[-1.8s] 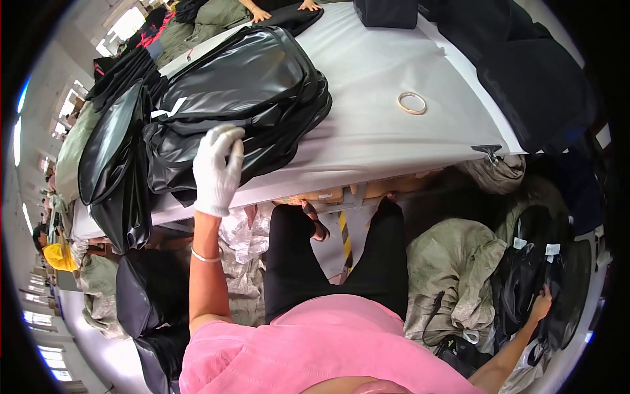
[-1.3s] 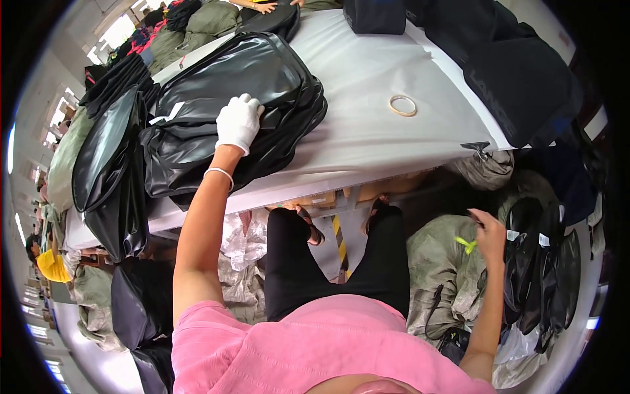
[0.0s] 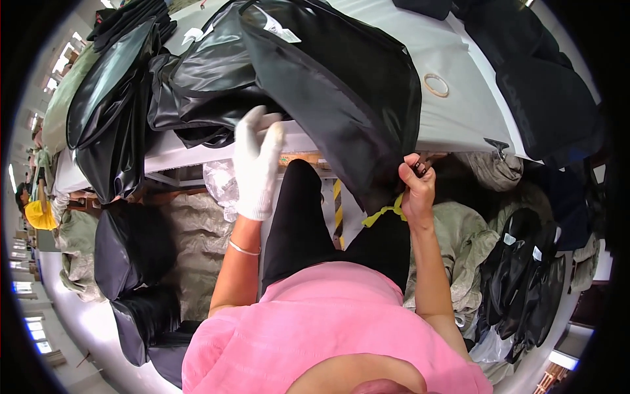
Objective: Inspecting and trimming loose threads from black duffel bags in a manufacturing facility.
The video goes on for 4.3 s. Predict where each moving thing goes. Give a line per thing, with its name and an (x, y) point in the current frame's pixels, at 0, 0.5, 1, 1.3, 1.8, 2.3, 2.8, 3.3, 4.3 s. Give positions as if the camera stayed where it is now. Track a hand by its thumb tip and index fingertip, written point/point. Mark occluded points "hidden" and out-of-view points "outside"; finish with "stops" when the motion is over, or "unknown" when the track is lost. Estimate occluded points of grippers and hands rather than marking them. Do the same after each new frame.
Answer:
black duffel bag: (340, 98) (343, 99) (345, 112) (350, 114) (379, 119) (359, 121) (357, 124) (366, 99) (396, 181)
thread snips with neon yellow cord: (418, 168) (406, 183) (426, 89) (397, 116) (391, 153) (414, 167) (440, 161) (494, 192) (461, 226)
left hand: (274, 126)/(265, 112) (299, 158)/(297, 163) (286, 195)/(289, 199) (282, 217)/(281, 210) (336, 73)/(353, 43) (228, 112)/(237, 98) (245, 178)/(254, 164) (269, 110)/(279, 83) (363, 105)/(349, 101)
right hand: (397, 165)/(400, 165) (392, 178)/(383, 187) (410, 88)/(416, 71) (385, 111)/(389, 105) (380, 148)/(383, 138) (402, 162)/(402, 153) (425, 152)/(427, 144) (486, 176)/(482, 156) (451, 211)/(446, 208)

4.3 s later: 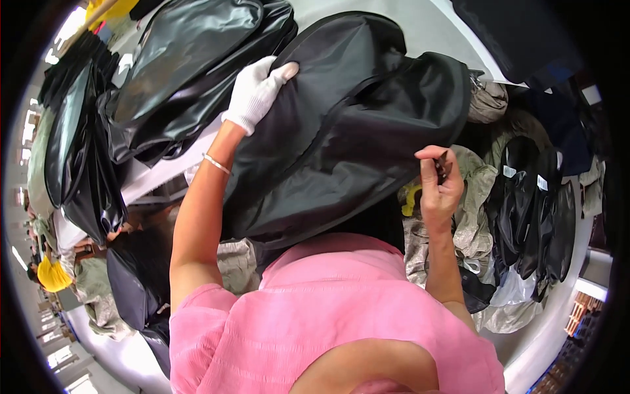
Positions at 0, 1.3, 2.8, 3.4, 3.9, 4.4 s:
black duffel bag: (340, 138) (351, 136) (354, 159) (351, 164) stops
thread snips with neon yellow cord: (441, 169) (441, 195) (382, 173) (379, 171) (379, 169) (373, 170)
left hand: (297, 68)/(286, 69) (303, 92)/(296, 90) (347, 163)/(369, 152) (351, 160)/(369, 151) stops
right hand: (425, 155)/(418, 153) (420, 183)/(417, 185) (377, 180)/(366, 177) (373, 176)/(365, 175) (368, 174)/(365, 175) (363, 178)/(363, 175)

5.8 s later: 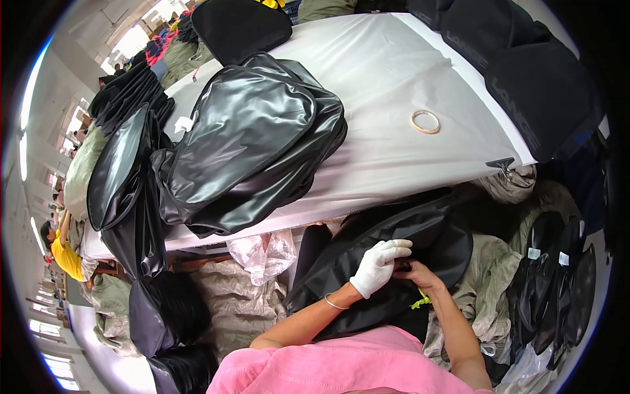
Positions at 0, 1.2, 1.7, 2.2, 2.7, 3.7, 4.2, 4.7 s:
black duffel bag: (387, 258) (406, 269) (403, 270) (414, 269) (419, 266) (403, 262) (410, 256) (398, 259)
thread snips with neon yellow cord: (403, 266) (475, 271) (488, 277) (497, 303) (427, 317) (384, 330) (385, 341) (376, 329)
left hand: (390, 258)/(407, 251) (384, 253)/(403, 250) (383, 256)/(400, 253) (396, 261)/(414, 255) (430, 264)/(440, 243) (417, 282)/(418, 272) (426, 281)/(430, 274) (423, 282)/(419, 285)
right hand: (392, 276)/(389, 271) (462, 265)/(467, 255) (478, 271)/(479, 265) (484, 301)/(483, 302) (405, 321)/(402, 325) (381, 326)/(364, 330) (382, 338)/(365, 337) (377, 326)/(362, 327)

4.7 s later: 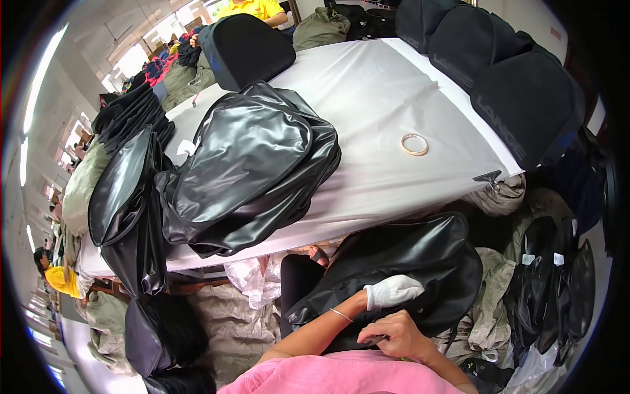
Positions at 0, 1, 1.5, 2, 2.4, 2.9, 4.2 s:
black duffel bag: (394, 274) (400, 269) (408, 276) (407, 275) (408, 274) (404, 271) (402, 271)
thread snips with neon yellow cord: (375, 340) (464, 278) (436, 286) (436, 283) (434, 286) (441, 264) (436, 281)
left hand: (419, 294)/(416, 297) (413, 277)/(415, 283) (414, 281)/(417, 285) (414, 282)/(418, 286) (417, 283)/(420, 287) (416, 286)/(417, 292) (415, 282)/(418, 286)
right hand: (376, 337)/(362, 338) (448, 275)/(454, 259) (435, 290)/(440, 280) (434, 286)/(438, 279) (430, 283)/(434, 275) (436, 266)/(442, 257) (432, 283)/(436, 275)

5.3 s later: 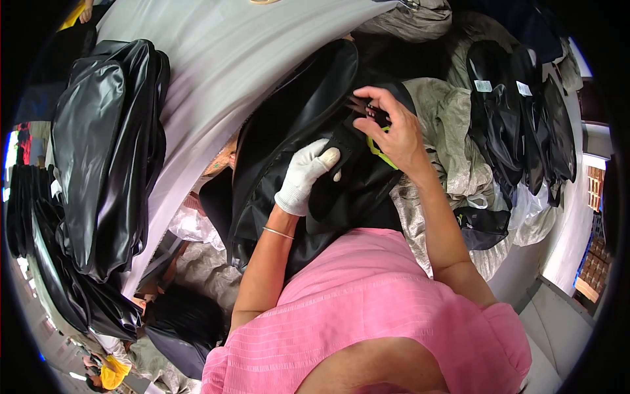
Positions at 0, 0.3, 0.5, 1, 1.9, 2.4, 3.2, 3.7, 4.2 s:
black duffel bag: (317, 150) (319, 148) (319, 148) (318, 150) (323, 152) (322, 153) (325, 161) stops
thread snips with neon yellow cord: (366, 110) (367, 139) (360, 145) (356, 143) (384, 153) (395, 132) (423, 130) (448, 108) (426, 154)
left hand: (338, 151)/(341, 160) (338, 149)/(342, 157) (337, 148)/(344, 154) (338, 151)/(347, 154) (359, 160)/(355, 155) (343, 149)/(350, 149) (315, 153)/(327, 143) (345, 183)/(345, 163) (341, 207)/(343, 195)
right hand: (356, 119)/(360, 101) (366, 145)/(362, 130) (361, 149)/(358, 135) (357, 145)/(356, 135) (369, 161)/(371, 125) (382, 140)/(376, 113) (424, 136)/(413, 118) (439, 108)/(434, 92) (415, 149)/(403, 139)

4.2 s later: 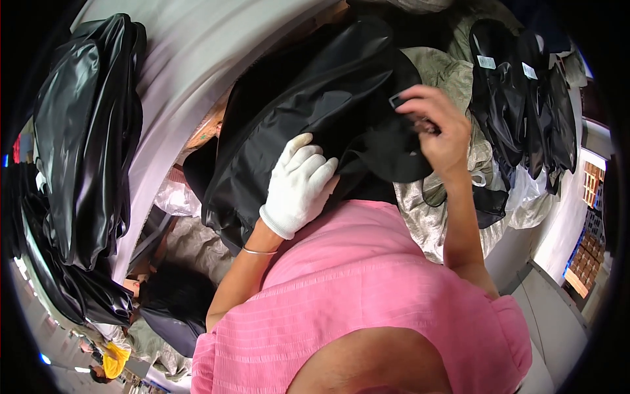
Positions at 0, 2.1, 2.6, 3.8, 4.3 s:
black duffel bag: (315, 128) (292, 145) (295, 144) (292, 145) (290, 144)
thread snips with neon yellow cord: (425, 124) (323, 148) (333, 138) (322, 160) (334, 151)
left hand: (331, 178)/(333, 164) (280, 177)/(281, 152) (302, 172)/(301, 160) (304, 175)/(310, 164) (298, 190)/(305, 182)
right hand: (413, 118)/(401, 105) (304, 170)/(296, 147) (310, 153)/(307, 140) (334, 157)/(323, 151) (324, 168)/(319, 144)

